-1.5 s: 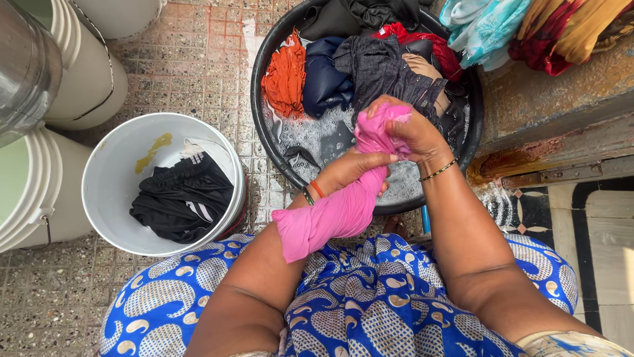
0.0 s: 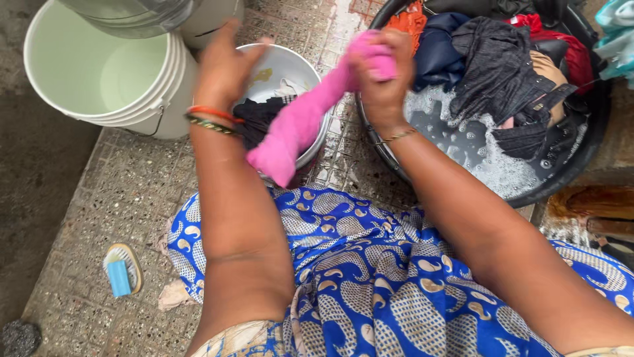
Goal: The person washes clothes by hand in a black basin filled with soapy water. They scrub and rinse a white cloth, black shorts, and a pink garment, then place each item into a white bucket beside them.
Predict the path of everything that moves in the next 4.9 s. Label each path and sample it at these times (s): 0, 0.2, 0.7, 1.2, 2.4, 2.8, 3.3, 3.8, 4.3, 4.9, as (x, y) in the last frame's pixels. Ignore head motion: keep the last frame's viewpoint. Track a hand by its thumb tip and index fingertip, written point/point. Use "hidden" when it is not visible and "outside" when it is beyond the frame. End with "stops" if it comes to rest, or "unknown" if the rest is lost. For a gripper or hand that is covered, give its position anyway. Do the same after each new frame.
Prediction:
pink garment: (317, 107) (260, 125) (259, 130) stops
black shorts with pink pockets: (503, 77) (503, 77) (503, 77) (489, 73) (462, 96) (444, 92) (414, 111) (444, 133) (436, 129) (435, 110)
left hand: (271, 48)/(237, 24) (199, 17)/outside (382, 91)/(369, 57) (406, 172)/(411, 148) (413, 148)/(408, 133) (403, 115)/(396, 108) (385, 107)/(392, 94) (370, 111)/(383, 108) (374, 115)/(346, 99) (352, 94)/(359, 89)
right hand: (350, 64)/(373, 41) (295, 140)/(288, 96) (442, 108)/(443, 94) (484, 135)/(544, 115) (500, 135)/(497, 124) (444, 95)/(460, 78) (434, 143)/(439, 137) (541, 124)/(541, 112) (517, 140)/(534, 120) (530, 80)/(522, 90)

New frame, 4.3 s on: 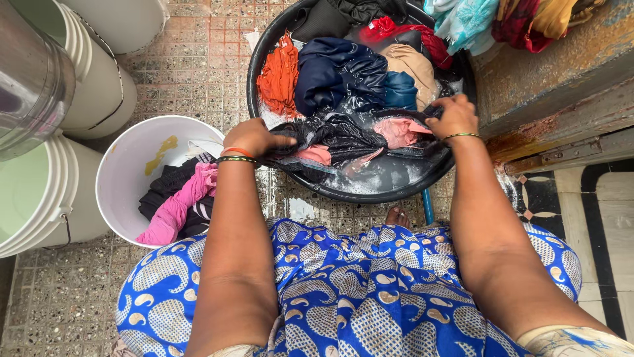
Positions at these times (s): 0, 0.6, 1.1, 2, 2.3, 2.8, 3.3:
black shorts with pink pockets: (352, 141) (341, 127) (345, 120) (349, 138) (348, 141) (351, 143) (344, 131)
left hand: (292, 146)/(265, 139) (270, 133)/(276, 125) (272, 91)/(272, 87) (323, 165)/(336, 130) (324, 180)/(330, 168) (310, 137)/(316, 123) (244, 118)/(238, 107)
right hand: (428, 125)/(435, 105) (407, 79)/(406, 87) (412, 85)/(410, 85) (364, 162)/(375, 139) (366, 171)/(367, 148) (390, 149)/(389, 137) (444, 125)/(444, 116)

